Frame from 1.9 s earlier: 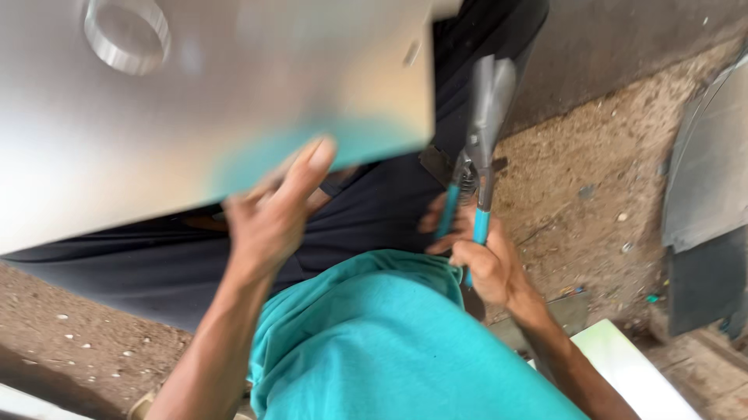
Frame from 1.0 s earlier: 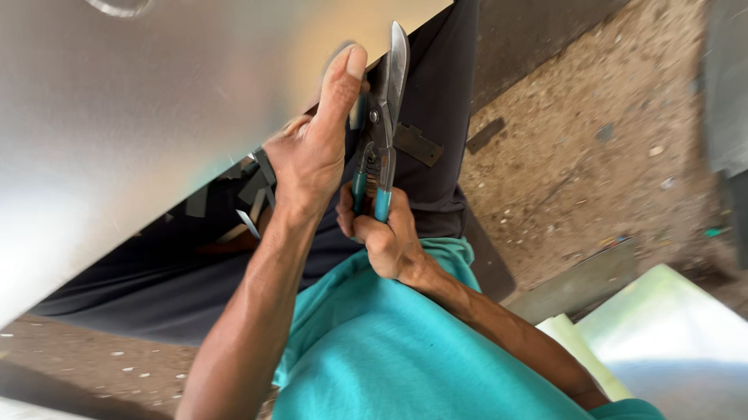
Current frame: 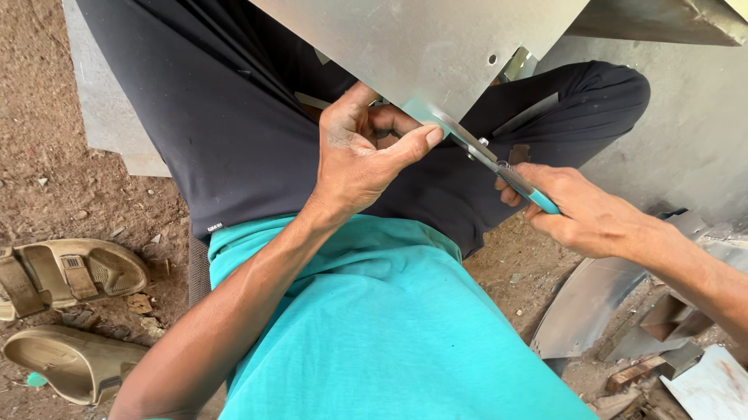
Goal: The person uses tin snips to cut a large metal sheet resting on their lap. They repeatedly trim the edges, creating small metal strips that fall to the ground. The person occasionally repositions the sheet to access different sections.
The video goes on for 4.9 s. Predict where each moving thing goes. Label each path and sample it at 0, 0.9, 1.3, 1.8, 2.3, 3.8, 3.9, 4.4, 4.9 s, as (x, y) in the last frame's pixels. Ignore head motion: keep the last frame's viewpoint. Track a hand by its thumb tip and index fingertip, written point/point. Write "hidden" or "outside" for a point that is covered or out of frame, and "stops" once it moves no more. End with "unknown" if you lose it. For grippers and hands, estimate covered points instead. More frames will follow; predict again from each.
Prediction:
large metal sheet: (427, 47) (349, 10) outside (430, 9) outside outside outside outside outside
tin snips with teal handles: (489, 161) (480, 188) (493, 183) (476, 179) (476, 187) (460, 134) (461, 134) (495, 140) (529, 146)
left hand: (433, 131)/(423, 95) (380, 126)/(377, 102) (514, 100)/(507, 92) (511, 117)/(499, 101) (468, 24)/(459, 29) (505, 72)/(495, 63) (506, 70)/(497, 63) (539, 24)/(528, 19) (537, 82)/(537, 48)
right hand: (534, 213)/(505, 189) (502, 246)/(478, 222) (468, 249)/(453, 214) (459, 241)/(445, 227) (492, 255)/(470, 220) (420, 195)/(419, 176) (419, 195)/(418, 174) (488, 197)/(495, 194) (485, 203)/(480, 195)

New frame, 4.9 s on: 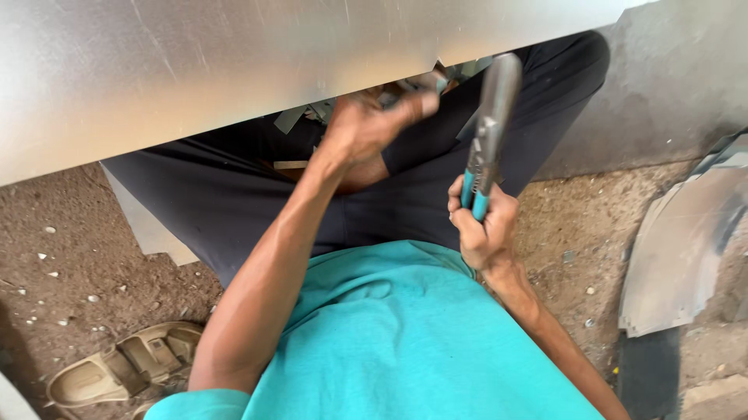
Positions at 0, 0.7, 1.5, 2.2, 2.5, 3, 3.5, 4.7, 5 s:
large metal sheet: (257, 64) (172, 63) (115, 134) (159, 151) (126, 138) (112, 139) (110, 123) (256, 61) (265, 65)
tin snips with teal handles: (486, 140) (447, 142) (314, 130) (362, 155) (398, 120) (433, 230) (424, 238) stops
small brown metal template: (488, 163) (488, 163) (488, 163) (488, 163) (488, 163) (488, 163) (473, 155) (500, 149) (510, 146)
left hand: (444, 95)/(437, 64) (67, 153)/(55, 137) (142, 160)/(164, 147) (321, 125)/(321, 109) (283, 76)/(296, 67) (339, 85)/(335, 68) (8, 242)/(4, 240) (363, 134)/(375, 151) (370, 133)/(382, 147)
right hand: (460, 207)/(454, 201) (442, 201)/(428, 197) (391, 165)/(381, 156) (356, 237)/(351, 228) (442, 179)/(451, 167) (470, 272)/(496, 252) (467, 117)/(468, 102) unknown

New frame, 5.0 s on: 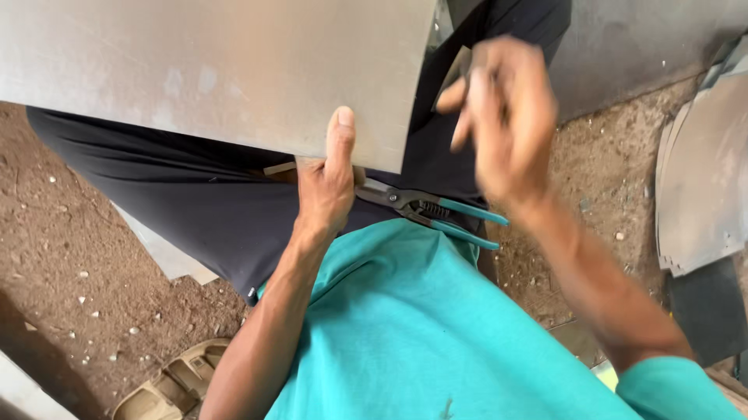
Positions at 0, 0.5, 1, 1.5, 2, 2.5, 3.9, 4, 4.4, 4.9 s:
large metal sheet: (228, 70) (224, 75) (230, 57) (329, 45) (359, 48) (361, 63) (252, 76) (252, 85) (248, 86) (205, 93)
tin snips with teal handles: (421, 208) (421, 208) (418, 209) (503, 198) (468, 180) (479, 197) (354, 177) (356, 178) (345, 174) (327, 176)
small brown metal template: (477, 87) (415, 41) (455, 115) stops
left hand: (342, 112)/(360, 126) (345, 112)/(358, 142) (247, 105)/(254, 114) (469, 93)/(463, 93) (466, 103)/(465, 105) (497, 99)/(489, 84) (254, 178)/(265, 180) (256, 179)/(266, 184) (260, 181)/(267, 185) (285, 194)/(290, 198)
right hand: (451, 87)/(434, 70) (425, 37)/(403, 31) (469, 235)/(470, 194) (494, 257)/(479, 240) (470, 248)/(450, 231) (480, 253)/(466, 248) (411, 229)/(377, 204) (412, 227)/(382, 205) (396, 213)/(384, 207) (376, 208)/(372, 200)

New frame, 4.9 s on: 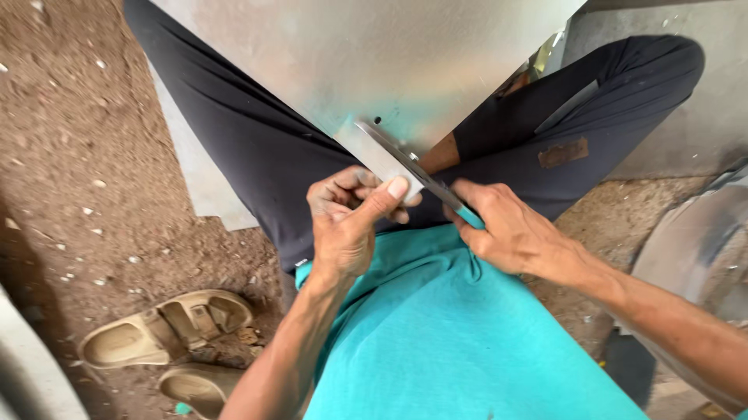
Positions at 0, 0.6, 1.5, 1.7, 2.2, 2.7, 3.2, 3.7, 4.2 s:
large metal sheet: (368, 58) (425, 57) (381, 39) (362, 60) (490, 69) (502, 86) (498, 80) (319, 70) (351, 81)
tin snips with teal handles: (423, 175) (545, 202) (435, 114) (423, 113) (532, 214) (521, 205) (544, 188) (506, 190) (478, 109)
left hand: (399, 186)/(397, 190) (404, 164)/(392, 134) (290, 158)/(290, 128) (250, 120)/(266, 138) (576, 137)/(569, 135) (564, 148)/(561, 150) (573, 145)/(570, 144) (372, 129)/(342, 117) (381, 118)/(378, 98)
right hand: (464, 222)/(457, 212) (538, 223)/(529, 221) (501, 149)/(483, 146) (507, 145)/(490, 139) (510, 279)/(492, 240) (506, 264)/(489, 237) (516, 241)/(506, 231) (518, 229)/(512, 225) (526, 166)/(492, 148)

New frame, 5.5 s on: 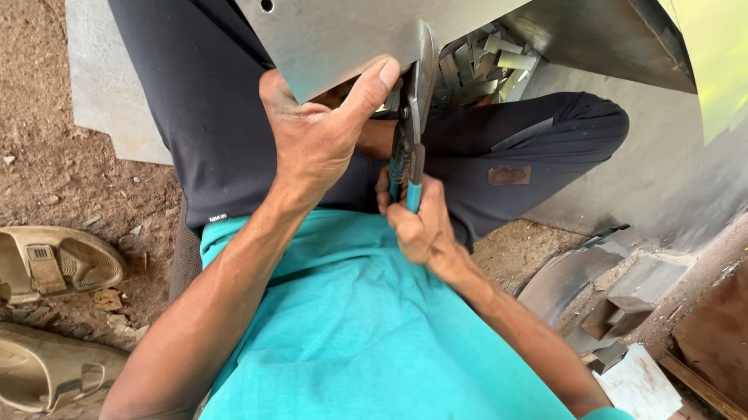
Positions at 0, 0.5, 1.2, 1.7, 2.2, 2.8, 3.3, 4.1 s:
large metal sheet: (356, 33) (360, 45) (358, 58) (388, 52) (347, 13) outside outside hidden
tin snips with teal handles: (413, 128) (450, 120) (415, 150) (394, 163) (415, 190) (445, 220) stops
left hand: (383, 69)/(376, 67) (358, 78)/(354, 78) (387, 85)/(377, 87) (337, 95)/(335, 74) outside outside outside outside
right hand: (403, 200)/(394, 185) (493, 185)/(471, 165) (405, 236)/(396, 214) (419, 234)/(401, 206) (435, 241)/(436, 230) (494, 182)/(484, 172) (598, 186)/(598, 182) outside

